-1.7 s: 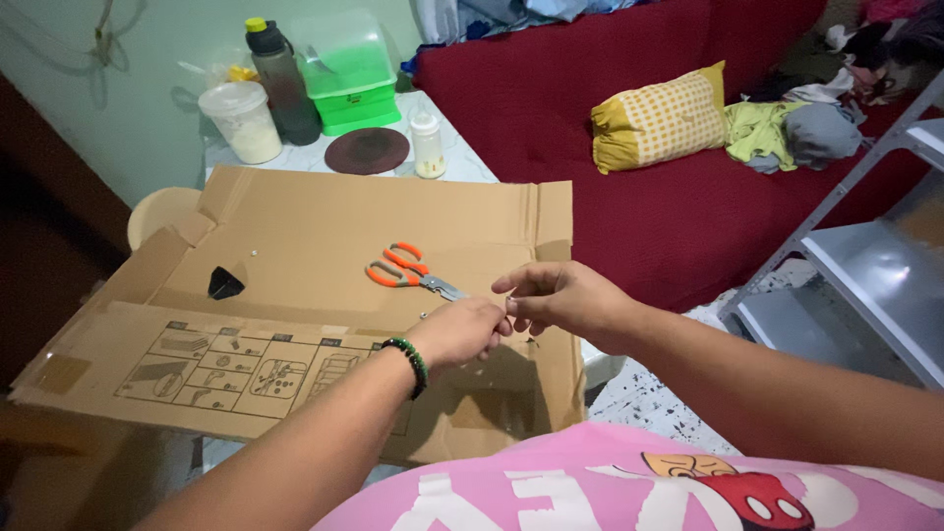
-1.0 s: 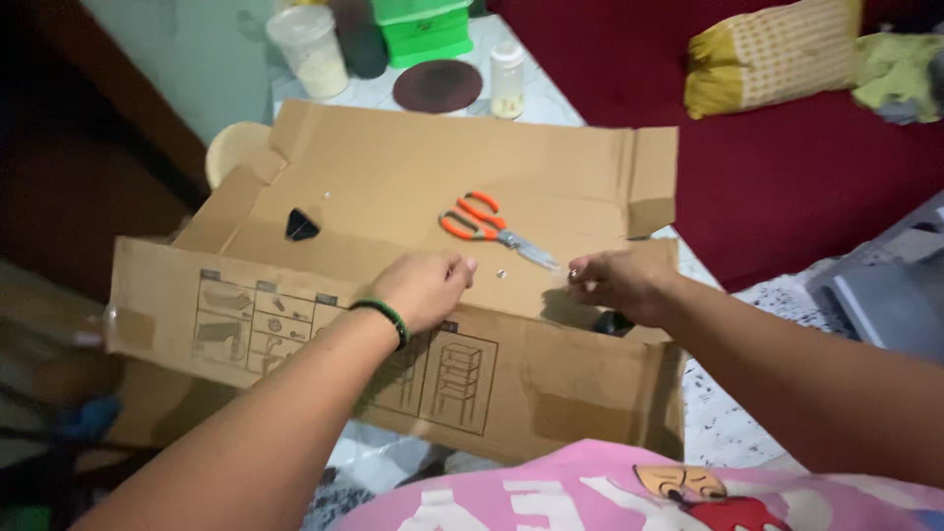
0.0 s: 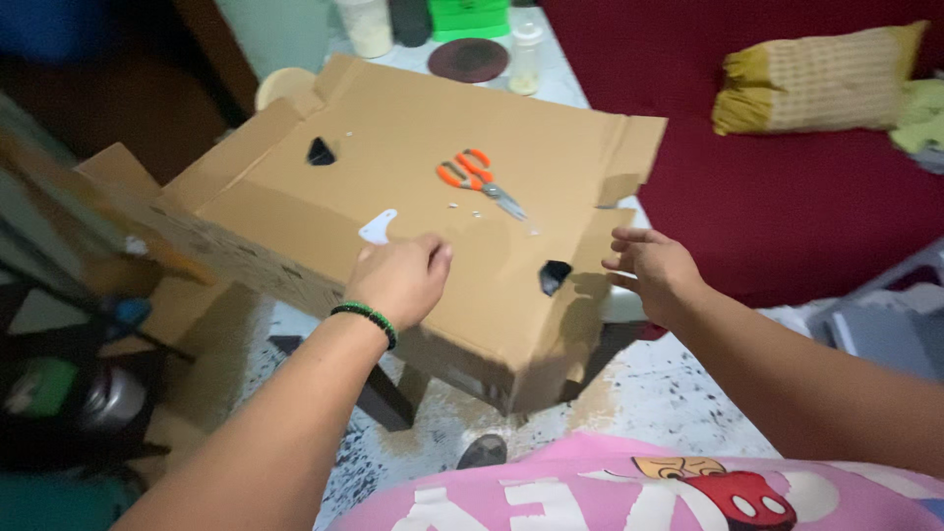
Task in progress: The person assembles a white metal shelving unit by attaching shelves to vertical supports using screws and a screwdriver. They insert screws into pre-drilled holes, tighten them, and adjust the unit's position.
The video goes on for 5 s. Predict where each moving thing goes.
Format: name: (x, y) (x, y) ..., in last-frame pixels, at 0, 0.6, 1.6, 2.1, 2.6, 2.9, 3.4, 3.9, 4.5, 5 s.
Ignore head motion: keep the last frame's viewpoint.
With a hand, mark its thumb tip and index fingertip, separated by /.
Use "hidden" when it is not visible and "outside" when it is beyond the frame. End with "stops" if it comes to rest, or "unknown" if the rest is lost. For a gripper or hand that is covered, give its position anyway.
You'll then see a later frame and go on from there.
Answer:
white metal shelving unit: (885, 317) (885, 317) (885, 317) (885, 317) outside outside outside outside outside outside
flattened cardboard box: (413, 221) (437, 219) (437, 219) hidden hidden hidden hidden hidden hidden hidden
left hand: (444, 254)/(438, 261) (657, 266)/(665, 262) outside outside outside outside outside outside outside outside
right hand: (625, 258)/(615, 237) (808, 338)/(779, 326) outside outside outside outside outside outside outside outside

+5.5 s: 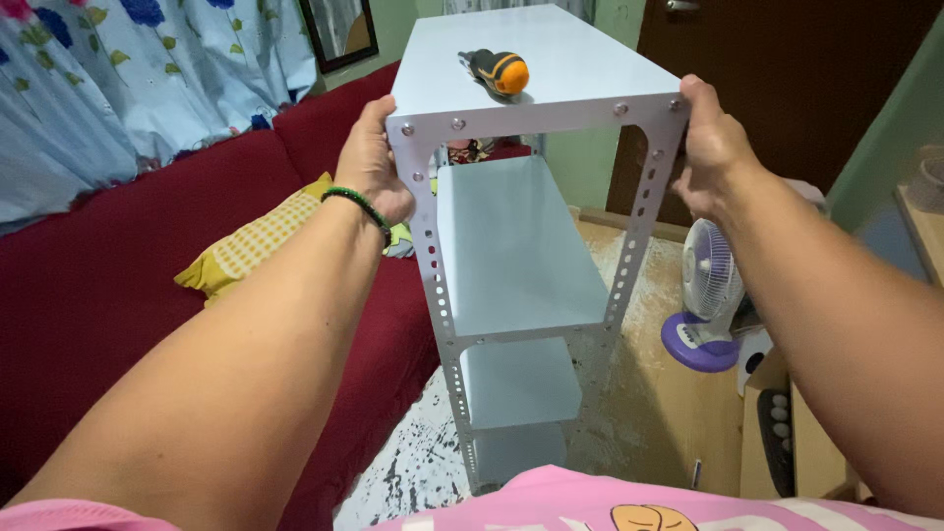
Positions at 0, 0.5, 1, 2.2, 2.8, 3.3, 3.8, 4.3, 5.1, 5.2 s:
white metal shelving unit: (519, 243) (527, 239) (525, 240) (535, 232) (528, 230) (529, 225) (529, 227) (532, 226) (524, 232) (516, 233)
orange and black screwdriver: (496, 69) (496, 69) (496, 69) (537, 46) (528, 46) (537, 41) (534, 43) (512, 44) stops
left hand: (393, 94)/(421, 102) (404, 88)/(435, 102) (409, 87)/(437, 101) (475, 107)/(486, 105) (488, 108)/(507, 111) (515, 160)/(530, 149) (512, 158)/(528, 153) (501, 152)/(519, 145) (451, 222)/(416, 188) (446, 235)/(405, 205)
right hand: (690, 79)/(646, 105) (703, 73)/(659, 99) (701, 78)/(663, 107) (599, 61)/(608, 40) (615, 73)/(613, 50) (627, 70)/(625, 45) (627, 72)/(625, 47) (605, 70)/(626, 9) (640, 153)/(639, 156) (634, 152)/(627, 158)

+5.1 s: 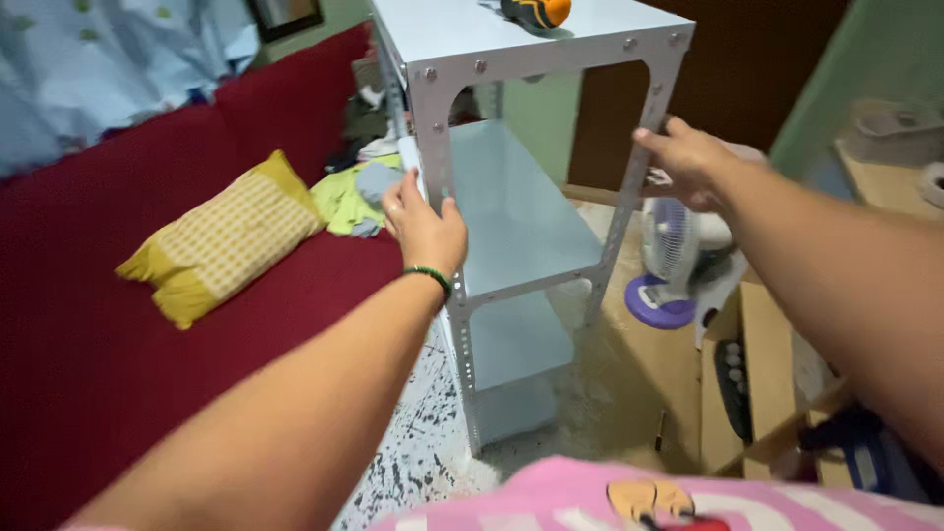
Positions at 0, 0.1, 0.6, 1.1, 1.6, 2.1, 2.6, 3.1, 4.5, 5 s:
white metal shelving unit: (516, 214) (507, 214) (413, 241) (404, 244) (386, 251) (398, 227) stops
left hand: (449, 205)/(411, 169) (443, 219)/(399, 188) (322, 209)/(261, 202) (241, 187)/(220, 167) (213, 194)/(199, 167) (194, 160)/(207, 173) (285, 306)/(190, 224) outside/(258, 436) (379, 467)/(282, 361) (386, 330)/(322, 216)
right hand: (641, 132)/(638, 136) (635, 131)/(626, 137) (487, 194)/(494, 193) (379, 229)/(381, 218) (356, 237)/(369, 225) (382, 280)/(386, 232) (480, 309)/(455, 224) (610, 371)/(590, 294) (603, 338)/(603, 232) (560, 263)/(552, 169)

